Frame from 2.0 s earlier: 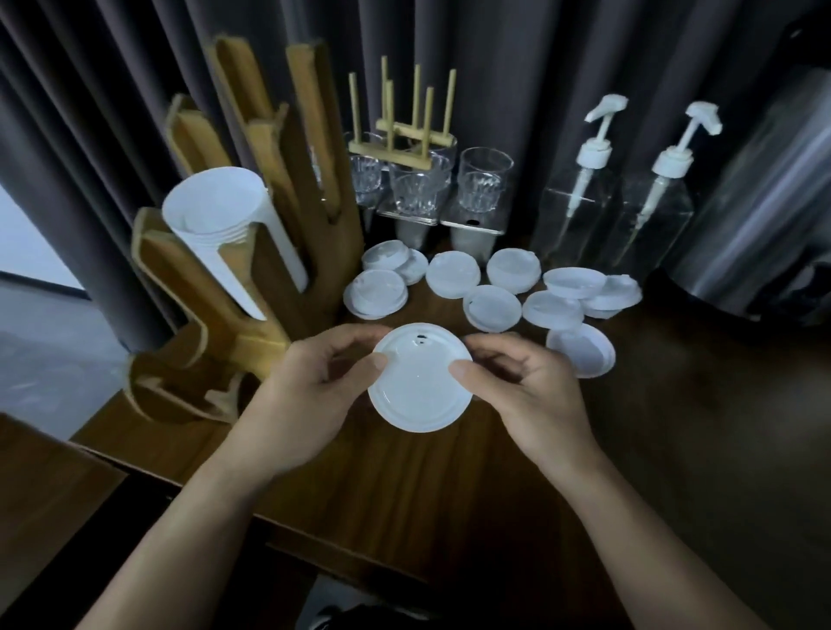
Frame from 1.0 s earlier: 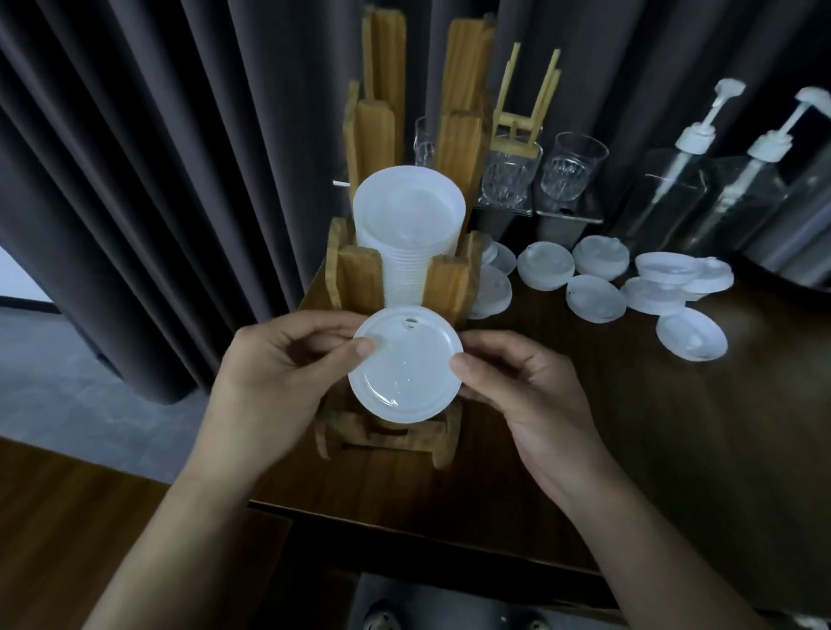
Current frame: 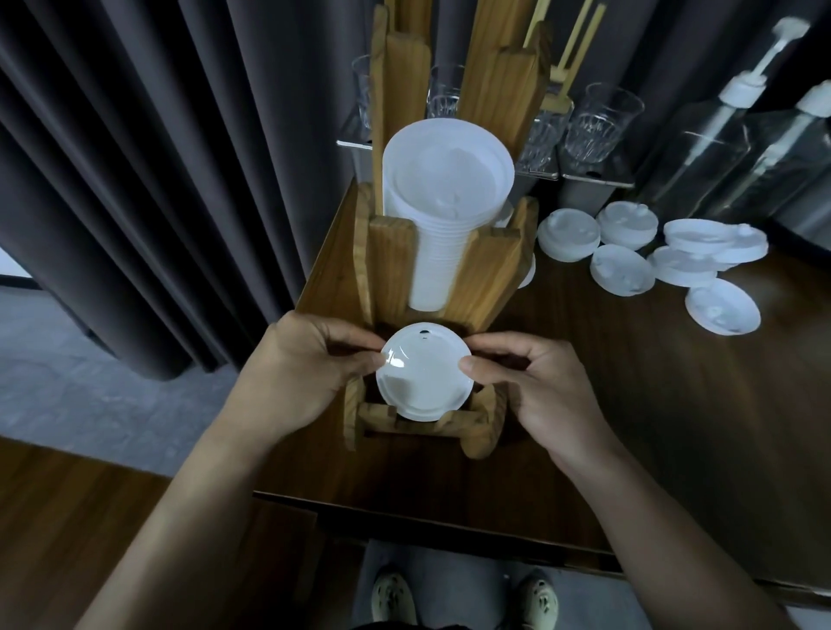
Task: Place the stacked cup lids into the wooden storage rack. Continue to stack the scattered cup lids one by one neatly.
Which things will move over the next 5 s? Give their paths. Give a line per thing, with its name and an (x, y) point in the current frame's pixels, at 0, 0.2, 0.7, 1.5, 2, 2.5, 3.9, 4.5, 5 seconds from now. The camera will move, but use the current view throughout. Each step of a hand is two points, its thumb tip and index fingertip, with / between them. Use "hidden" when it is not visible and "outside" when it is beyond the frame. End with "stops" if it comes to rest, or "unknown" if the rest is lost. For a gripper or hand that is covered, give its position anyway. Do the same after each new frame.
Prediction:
stack of white cup lids: (425, 370) (423, 371) (423, 373) (425, 372) (467, 373) (467, 373) hidden hidden hidden
white plastic cup lid: (722, 307) (722, 307) (722, 307) (722, 307) (722, 307) (722, 307) (747, 311) (784, 294) (695, 291)
left hand: (382, 354)/(392, 346) (383, 356)/(397, 346) (385, 351)/(394, 341) (380, 337)/(387, 340) (586, 335)/(569, 337) (721, 327)/(715, 324) (691, 282)/(691, 293) (707, 285)/(697, 289) (681, 272)/(682, 255)
right hand: (463, 362)/(463, 340) (460, 366)/(460, 342) (458, 376)/(460, 354) (464, 366)/(475, 363) (586, 323)/(587, 316) (742, 326)/(745, 321) (738, 321)/(762, 284) (759, 307)/(816, 266) (705, 315)/(731, 263)

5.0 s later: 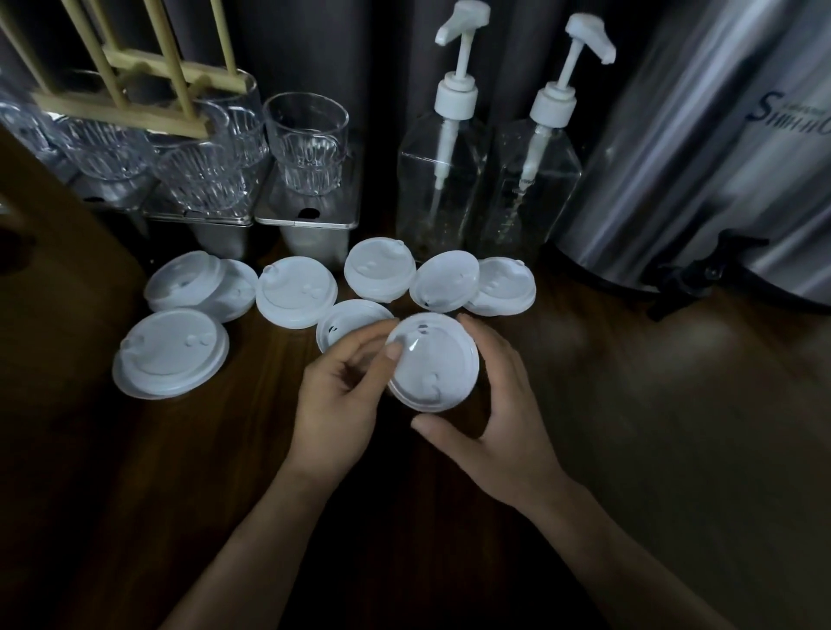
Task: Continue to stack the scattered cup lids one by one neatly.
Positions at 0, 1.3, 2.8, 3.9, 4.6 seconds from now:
white plastic cup lid: (432, 361) (415, 345) (445, 369) hidden hidden
white plastic cup lid: hidden (501, 332) (448, 359) (454, 367) (406, 319)
left hand: (395, 346)/(400, 320) (387, 339)/(390, 318) (408, 372)/(417, 324) (417, 368)/(430, 330) (375, 334)/(368, 298)
right hand: (419, 408)/(462, 325) (561, 315)/(494, 316) (454, 354)/(468, 332) (460, 337)/(459, 327) (477, 311)/(473, 292)

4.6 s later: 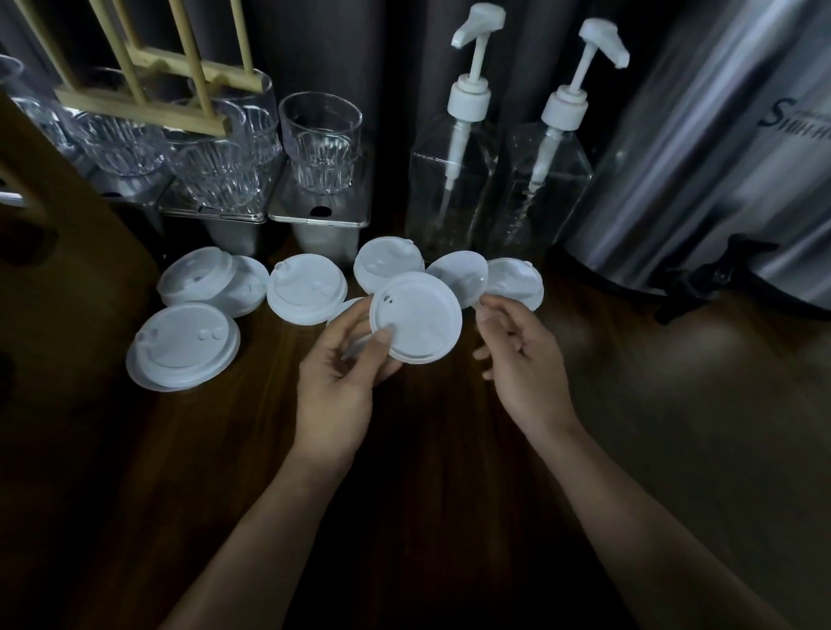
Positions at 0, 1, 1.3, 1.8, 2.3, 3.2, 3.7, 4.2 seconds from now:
white plastic cup lid: (415, 317) (422, 325) (421, 329) (433, 359) hidden hidden hidden hidden
white plastic cup lid: (458, 278) (495, 283) (510, 304) (468, 327) (456, 369) (458, 363) (464, 356) (458, 369)
left hand: (386, 331)/(379, 295) (391, 332)/(388, 300) (394, 336)/(389, 303) (398, 340)/(406, 318) (400, 345)/(429, 325) (415, 364)/(429, 324) (442, 382)/(430, 317) (423, 365)/(433, 324)
right hand: (486, 310)/(482, 291) (497, 333)/(521, 294) (504, 333)/(538, 311) (483, 329)/(514, 281) (458, 338)/(453, 300) (466, 343)/(462, 326) (469, 332)/(463, 311) (456, 340)/(448, 306)

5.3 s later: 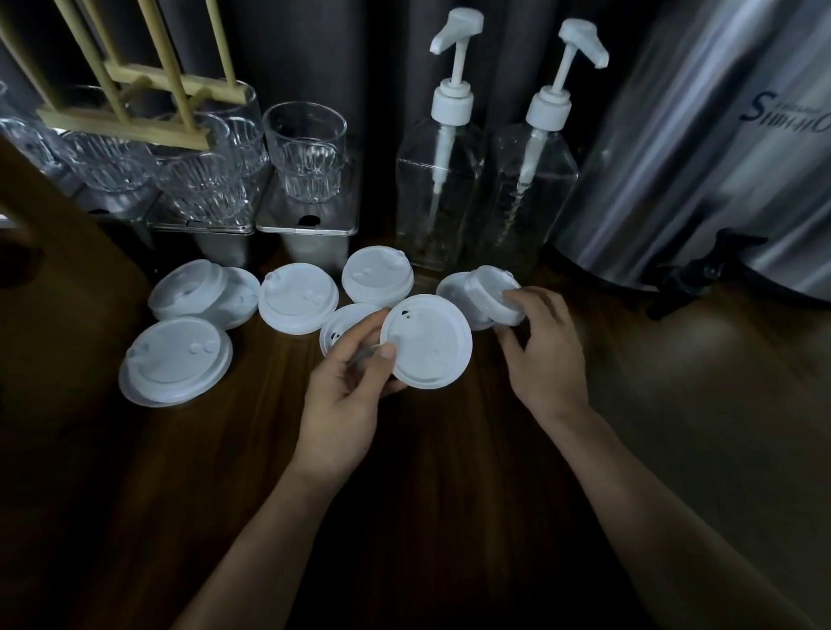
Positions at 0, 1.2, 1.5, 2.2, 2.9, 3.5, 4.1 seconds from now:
white plastic cup lid: (496, 295) (458, 328) (453, 338) (426, 333) (401, 322) (425, 330) hidden
white plastic cup lid: (464, 299) (464, 299) (464, 299) (464, 299) (471, 337) (484, 324) (442, 334)
left hand: (387, 347)/(391, 312) (412, 369)/(395, 301) (421, 374)/(409, 310) (392, 346)/(385, 303) (368, 334)/(358, 294) (410, 359)/(387, 301) (401, 357)/(401, 307)
right hand: (503, 329)/(507, 294) (441, 340)/(482, 275) (442, 335)/(465, 287) (485, 332)/(483, 312) (477, 368)/(479, 357) (461, 341)/(475, 337) (437, 375)/(428, 345)

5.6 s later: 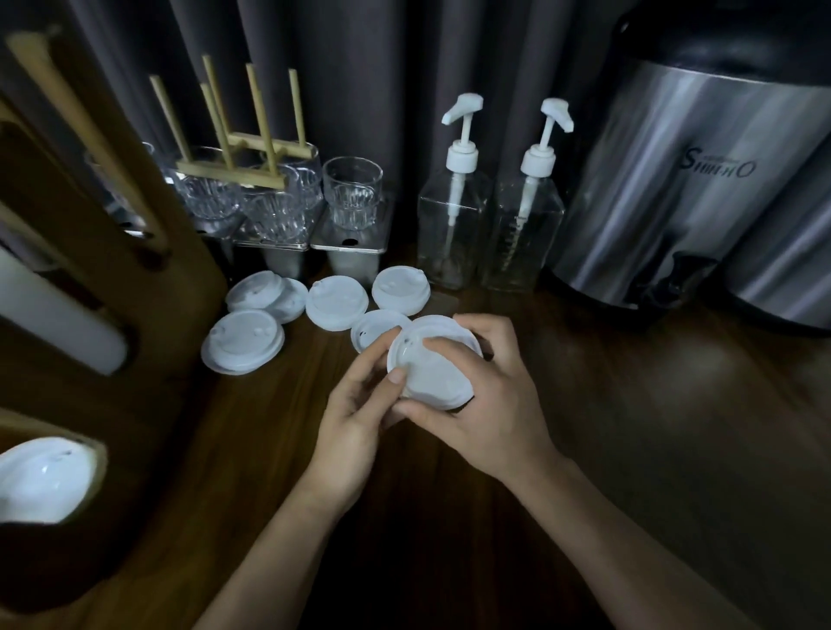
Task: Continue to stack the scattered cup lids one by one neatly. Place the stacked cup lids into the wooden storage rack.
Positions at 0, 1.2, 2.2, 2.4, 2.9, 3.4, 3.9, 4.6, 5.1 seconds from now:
white plastic cup lid: (435, 362) (220, 490) outside outside outside outside outside (2, 492) (2, 492)
left hand: (402, 369)/(407, 333) (139, 477)/(178, 414) outside outside outside outside outside outside (176, 443)/(192, 429)
right hand: (401, 400)/(429, 339) (259, 435)/(256, 416) outside outside/(0, 446) (7, 463)/(37, 461) (30, 466)/(54, 473) (45, 462)/(69, 463) (22, 433)/(19, 435) (248, 394)/(240, 392)

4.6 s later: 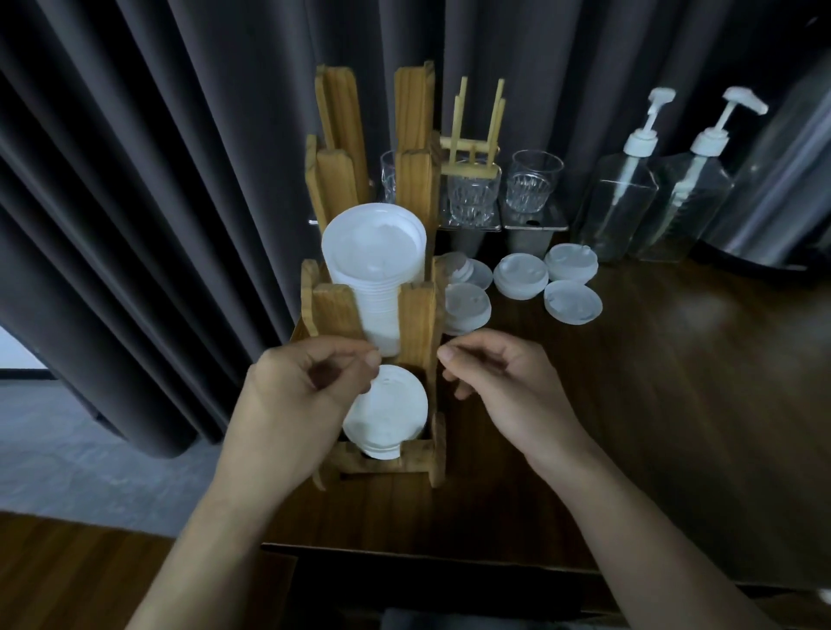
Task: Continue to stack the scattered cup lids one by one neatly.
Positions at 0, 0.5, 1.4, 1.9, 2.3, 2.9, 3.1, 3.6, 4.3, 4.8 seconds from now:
white plastic cup lid: (573, 303) (573, 303) (573, 300) (571, 295) (558, 301) (560, 312) (560, 312) (555, 310) stops
white plastic cup lid: (571, 260) (571, 260) (571, 260) (571, 260) (571, 260) (576, 274) (581, 274) (591, 273) (570, 282) (564, 299)
left hand: (369, 356)/(378, 356) (584, 349)/(589, 340) (548, 315)/(533, 297) (543, 303)/(533, 293) (551, 301)/(536, 287) (543, 305)/(540, 294) (543, 305)/(542, 294) (535, 304)/(537, 295) (562, 308)/(534, 284) (555, 307)/(539, 288)
right hand: (445, 353)/(438, 355) (582, 326)/(574, 324) (570, 322)/(585, 282) (571, 321)/(584, 280) (587, 292)/(588, 273) (587, 303)/(587, 273) (592, 295)/(593, 272) (620, 265)/(637, 241) (592, 286)/(605, 243) (578, 293)/(600, 299)

